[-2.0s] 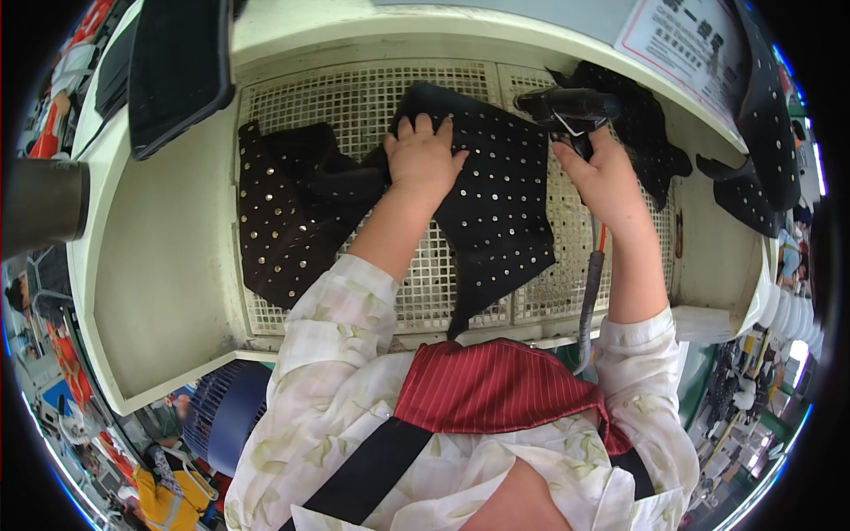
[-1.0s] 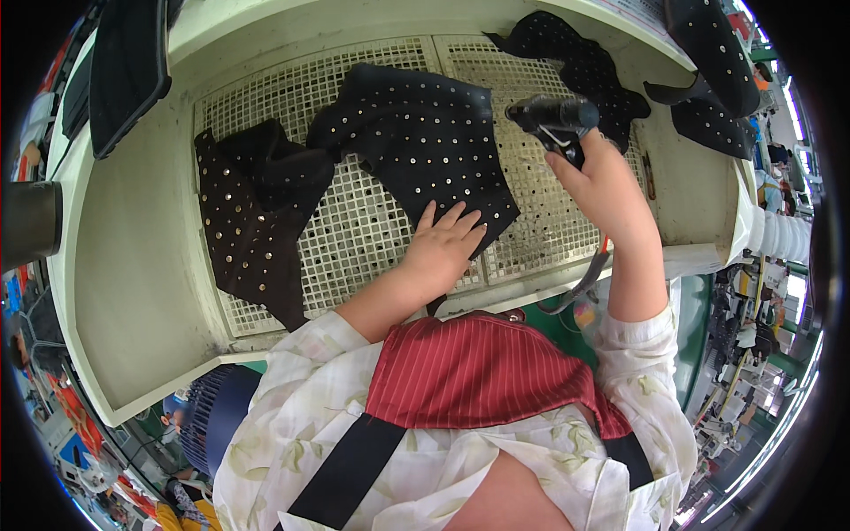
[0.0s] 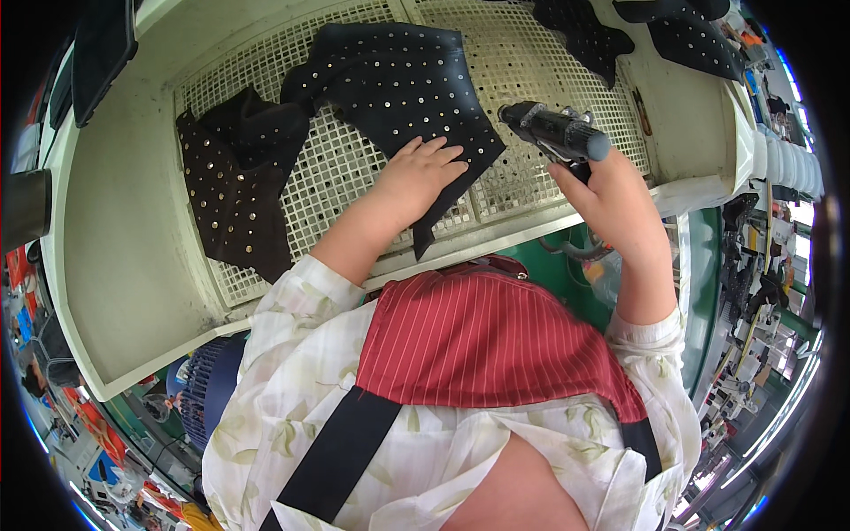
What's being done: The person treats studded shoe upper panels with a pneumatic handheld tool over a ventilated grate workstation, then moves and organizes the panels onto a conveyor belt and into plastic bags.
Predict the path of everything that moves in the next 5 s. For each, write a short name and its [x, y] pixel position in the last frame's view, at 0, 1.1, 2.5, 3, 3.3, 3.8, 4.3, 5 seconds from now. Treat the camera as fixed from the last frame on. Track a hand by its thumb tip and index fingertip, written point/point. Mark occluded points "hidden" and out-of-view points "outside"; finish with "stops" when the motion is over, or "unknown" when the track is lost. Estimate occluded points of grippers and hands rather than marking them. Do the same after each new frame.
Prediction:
black pneumatic spray gun: [558, 134] [540, 197] [608, 145] stops
black studded shoe panel: [405, 100] [429, 133] [429, 133] [415, 92] [409, 91] [415, 89] [450, 106] hidden
left hand: [435, 177]/[459, 164] [385, 176]/[385, 145] [369, 203]/[358, 182] [426, 152]/[422, 123] [425, 171]/[415, 152] [414, 145]/[406, 140] [426, 140]/[422, 134] [372, 183]/[364, 168]
right hand: [560, 172]/[576, 150] [542, 238]/[534, 213] [610, 160]/[602, 160] [611, 172]/[619, 159] [594, 189]/[604, 169] [528, 209]/[529, 185] [494, 150]/[466, 131] [784, 247]/[782, 186]

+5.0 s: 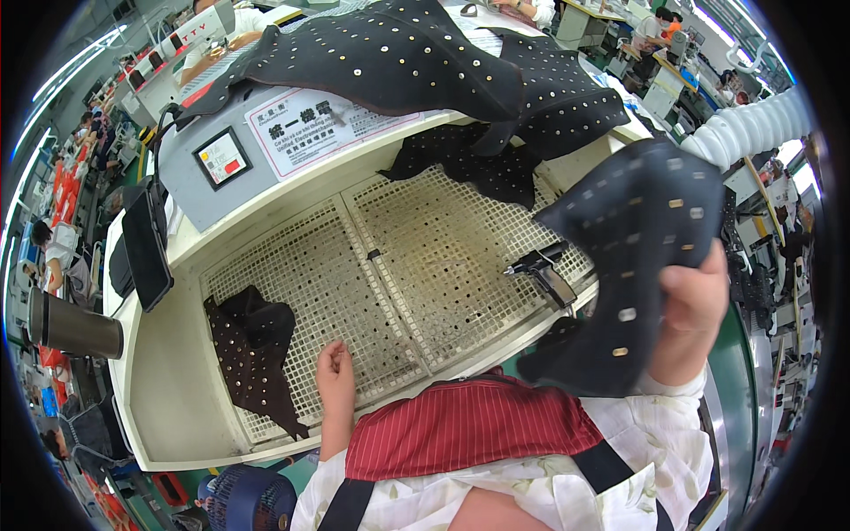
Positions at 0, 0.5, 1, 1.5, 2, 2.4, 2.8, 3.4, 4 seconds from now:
black studded shoe panel: [631, 252] [649, 122] [573, 58] [580, 96] [557, 137] stops
black studded shoe panel: [252, 352] [252, 352] [252, 352] [252, 352] [252, 352] [242, 349] [253, 332] [239, 380] [227, 378]
left hand: [346, 353]/[340, 342] [349, 368]/[344, 358] [342, 369]/[338, 361] [353, 362]/[349, 355] [311, 360]/[298, 346] [290, 348]/[256, 335] [243, 346]/[237, 347] [183, 391]/[187, 372] [244, 406]/[214, 399]
right hand: [667, 278]/[645, 216] [723, 38]/[713, 28] [609, 44]/[605, 37] [612, 110]/[608, 104] [665, 152]/[673, 126] [544, 273]/[534, 255] [503, 304]/[492, 291] [373, 348]/[358, 336] [300, 357]/[294, 331]

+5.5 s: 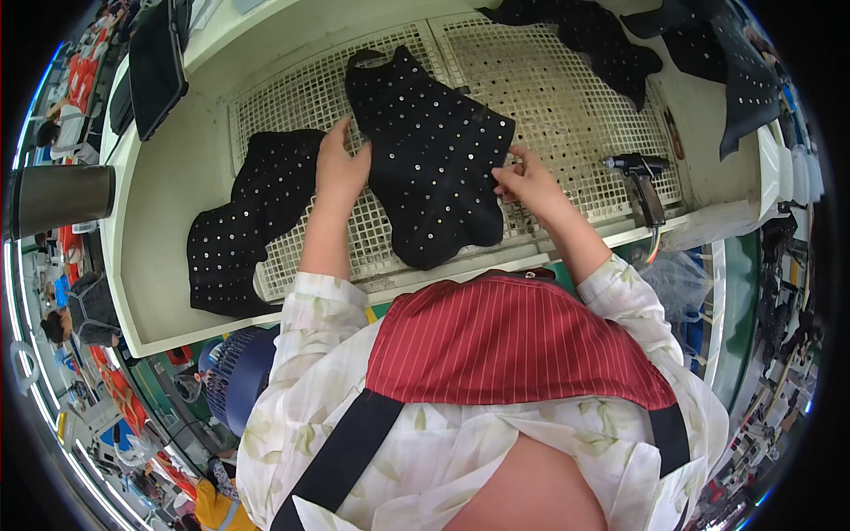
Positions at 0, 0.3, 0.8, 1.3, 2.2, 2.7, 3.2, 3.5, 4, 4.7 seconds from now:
black pneumatic spray gun: [637, 170] [637, 170] [637, 170] [637, 170] [641, 172] [646, 154] [430, 49] [417, 49] [492, 24] [555, 97]
black studded shoe panel: [432, 159] [433, 158] [450, 153] [442, 166] [452, 161] [454, 158] [461, 166] [461, 166] [459, 159] [459, 167]
left hand: [368, 140]/[345, 119] [369, 105]/[346, 88] [402, 72]/[372, 36] [372, 78]/[353, 71] [424, 121]/[411, 101] [429, 119]/[422, 101] [431, 120]/[425, 103] [434, 121]/[427, 103] [429, 122]/[423, 105] [424, 119]/[418, 103]
right hand: [497, 167]/[507, 152] [489, 166]/[492, 172] [531, 158]/[534, 145] [451, 126]/[447, 91] [653, 189]/[664, 177] [647, 178]/[640, 171] [437, 86]/[439, 66] [423, 84]/[425, 60] [496, 56]/[506, 41] [559, 132]/[568, 110]

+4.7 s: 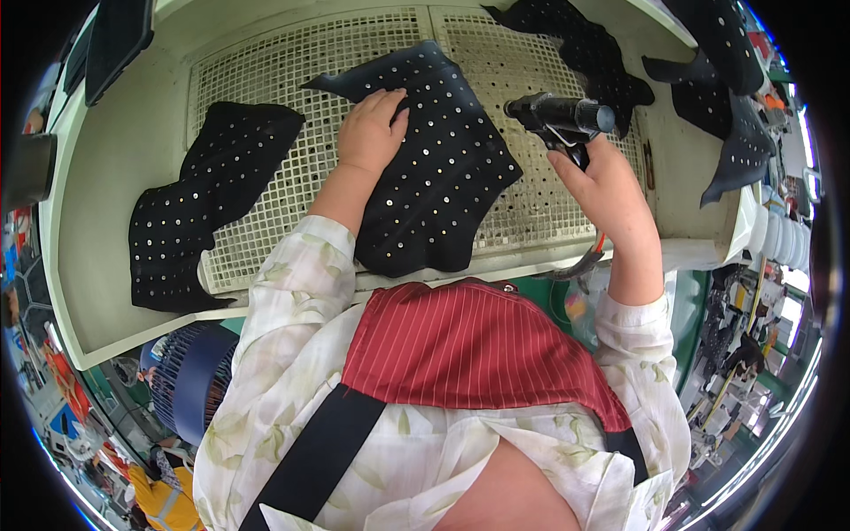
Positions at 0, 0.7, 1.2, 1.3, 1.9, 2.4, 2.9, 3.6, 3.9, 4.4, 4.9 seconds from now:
black pneumatic spray gun: [560, 118] [602, 213] [604, 197] [599, 201] [513, 254] [602, 199] [594, 176] [554, 95] [610, 160] [622, 195] [629, 201]
black studded shoe panel: [432, 166] [424, 163] [428, 159] [429, 160] [427, 157] [427, 157] [425, 151] [425, 151] [425, 151] [434, 143] [430, 139]
left hand: [404, 110]/[402, 91] [394, 122]/[373, 83] [375, 239]/[381, 191] [355, 227]/[372, 179] [347, 210]/[372, 166] [348, 206]/[370, 162] [319, 211]/[302, 183] [300, 212]/[289, 190] [314, 209]/[301, 183] [379, 211]/[352, 174] [416, 228]/[413, 173]
right hand: [558, 155]/[568, 133] [595, 240]/[604, 218] [588, 219]/[592, 201] [586, 221]/[589, 200] [522, 263]/[526, 236] [596, 220]/[595, 194] [581, 205]/[582, 174] [548, 133]/[557, 107] [597, 180]/[599, 173] [611, 212]/[617, 211] [503, 245]/[501, 230]

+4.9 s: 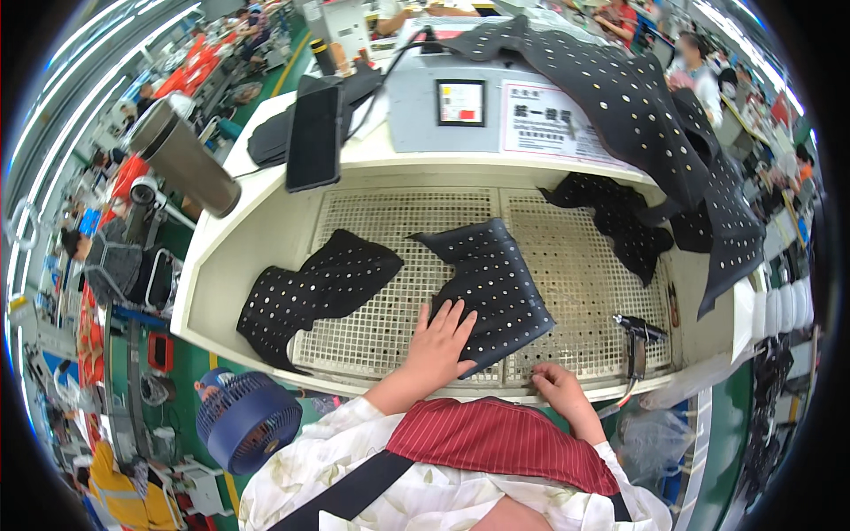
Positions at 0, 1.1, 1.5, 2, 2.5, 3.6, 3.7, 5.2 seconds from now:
black studded shoe panel: [489, 292] [503, 301] [633, 331] [687, 301] [712, 311] [629, 83] [616, 69] [647, 151]
left hand: [468, 354]/[472, 312] [480, 366]/[482, 343] [461, 336]/[454, 302] [495, 294]/[532, 272] [545, 307]/[561, 277] [534, 63]/[534, 19] [519, 35]/outside [362, 290]/[356, 273]
right hand: [536, 379]/[536, 369] [540, 317]/[540, 290] [689, 351]/[680, 308] [800, 299]/[797, 210] [795, 314]/[800, 245] [745, 90]/[724, 49] [728, 77]/[707, 40] [637, 334]/[632, 318]

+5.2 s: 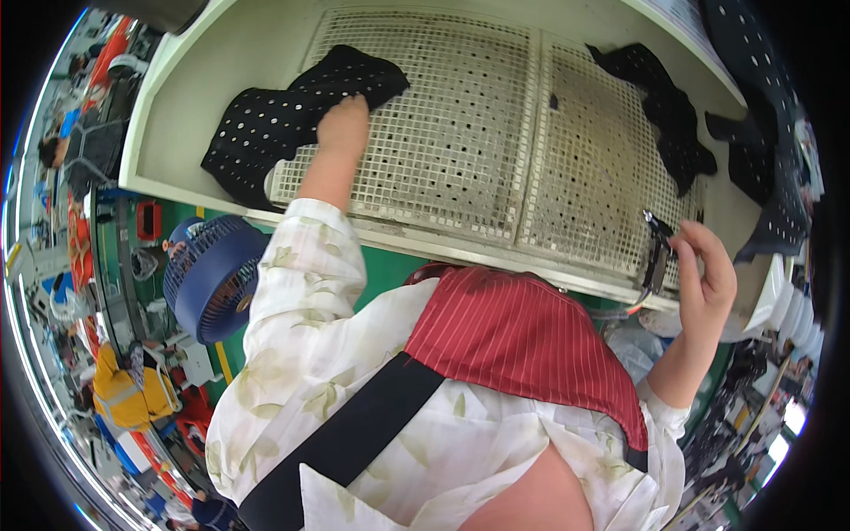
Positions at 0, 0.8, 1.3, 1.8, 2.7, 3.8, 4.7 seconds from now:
black pneumatic spray gun: [660, 235] [660, 235] [660, 235] [660, 235] [660, 235] [661, 243] [605, 95]
black studded shoe panel: [290, 117] [313, 106] [489, 182] [457, 147] [466, 130] [459, 123] [464, 128]
left hand: [358, 117]/[353, 99] [276, 124]/[246, 106] [428, 224]/[469, 202] [340, 158]/[353, 137] [487, 65]/[495, 63] [430, 122]/[431, 89] [442, 86]/[445, 77]
right hand: [686, 246]/[687, 224] [615, 231]/[616, 212] [510, 231]/[509, 140] [522, 188]/[525, 167] [475, 162]/[489, 150] [654, 265]/[661, 265] [595, 130]/[594, 116]

